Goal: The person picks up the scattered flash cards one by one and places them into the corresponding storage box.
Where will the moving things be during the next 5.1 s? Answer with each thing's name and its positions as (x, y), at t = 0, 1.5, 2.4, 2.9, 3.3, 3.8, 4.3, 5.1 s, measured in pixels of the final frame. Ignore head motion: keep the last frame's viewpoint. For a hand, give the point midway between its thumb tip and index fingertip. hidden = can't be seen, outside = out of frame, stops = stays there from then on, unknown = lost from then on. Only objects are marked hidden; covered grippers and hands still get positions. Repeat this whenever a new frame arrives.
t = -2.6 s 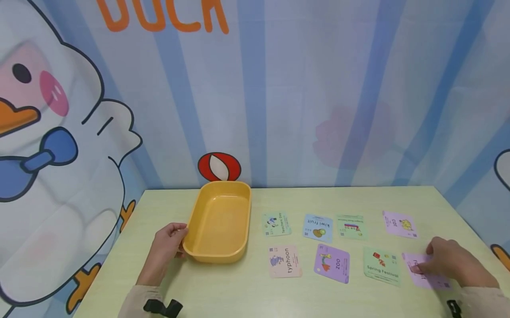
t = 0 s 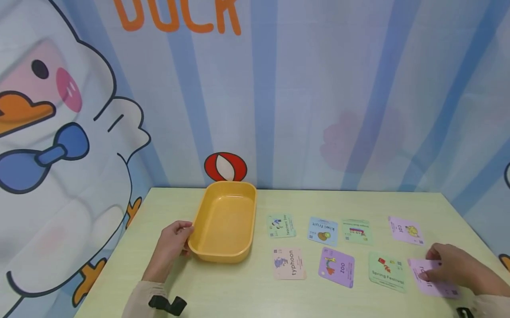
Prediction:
light purple rabbit flash card: (433, 277) (433, 277) (438, 278) (441, 274) (430, 257) (410, 240) (387, 226) (355, 215)
right hand: (409, 261) (407, 262) (410, 262) (414, 255) (405, 236) (393, 223) (375, 214) (346, 206)

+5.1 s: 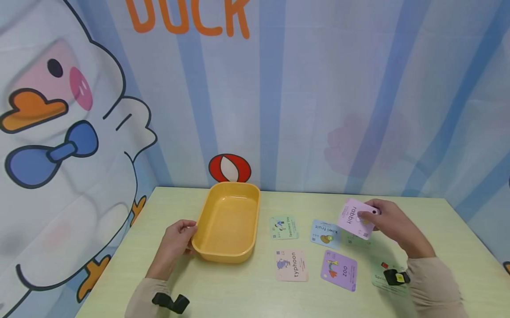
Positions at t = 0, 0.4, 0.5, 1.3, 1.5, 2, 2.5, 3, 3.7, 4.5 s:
light purple rabbit flash card: (358, 218) (340, 215) (337, 214) (312, 211) (306, 211) (292, 209) (284, 208) (273, 209) (261, 213) (253, 215)
right hand: (349, 209) (334, 207) (330, 205) (309, 203) (303, 202) (291, 200) (283, 199) (272, 200) (261, 202) (253, 205)

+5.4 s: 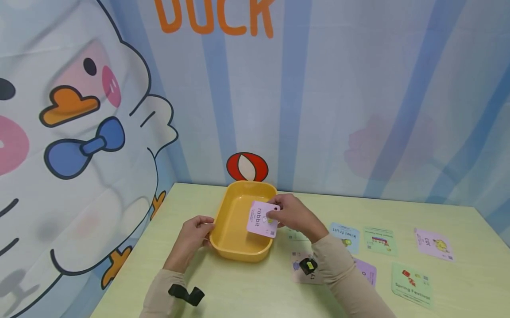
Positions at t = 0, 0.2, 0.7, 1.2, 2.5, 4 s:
light purple rabbit flash card: (264, 219) (262, 220) (257, 221) (254, 223) (251, 223) (245, 222)
right hand: (264, 208) (262, 209) (258, 210) (256, 211) (253, 212) (249, 210)

